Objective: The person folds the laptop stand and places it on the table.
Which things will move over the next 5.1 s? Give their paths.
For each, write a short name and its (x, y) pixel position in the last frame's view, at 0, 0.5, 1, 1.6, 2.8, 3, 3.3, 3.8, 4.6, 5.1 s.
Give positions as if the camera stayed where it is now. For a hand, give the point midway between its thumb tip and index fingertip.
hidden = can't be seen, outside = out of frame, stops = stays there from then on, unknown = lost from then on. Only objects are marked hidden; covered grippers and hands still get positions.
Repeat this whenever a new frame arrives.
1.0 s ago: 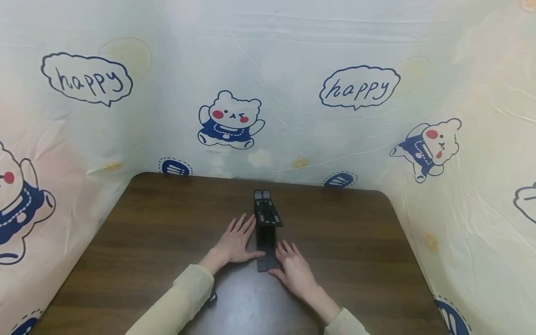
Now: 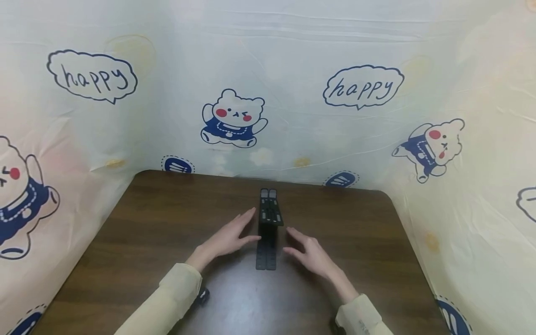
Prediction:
black folding laptop stand: (268, 230) (268, 230) (269, 228) (269, 227) (269, 215) stops
left hand: (249, 223) (255, 216) (258, 215) (259, 206) (260, 181) (258, 179) (262, 174) (261, 170) (262, 174) (255, 184)
right hand: (277, 239) (272, 220) (267, 218) (270, 206) (279, 180) (277, 177) (274, 170) (273, 167) (276, 168) (278, 181)

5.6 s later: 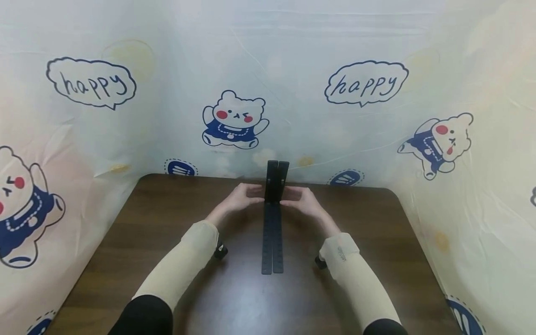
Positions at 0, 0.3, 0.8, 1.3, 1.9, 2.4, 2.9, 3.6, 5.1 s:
black folding laptop stand: (273, 215) (273, 215) (273, 215) (273, 216) (271, 219) (272, 224) (272, 228) (272, 234) (272, 240)
left hand: (255, 193) (260, 191) (262, 193) (263, 194) (261, 196) (260, 199) (259, 202) (260, 208) (260, 223)
right hand: (274, 194) (272, 192) (271, 192) (271, 194) (272, 197) (272, 201) (272, 203) (272, 210) (271, 223)

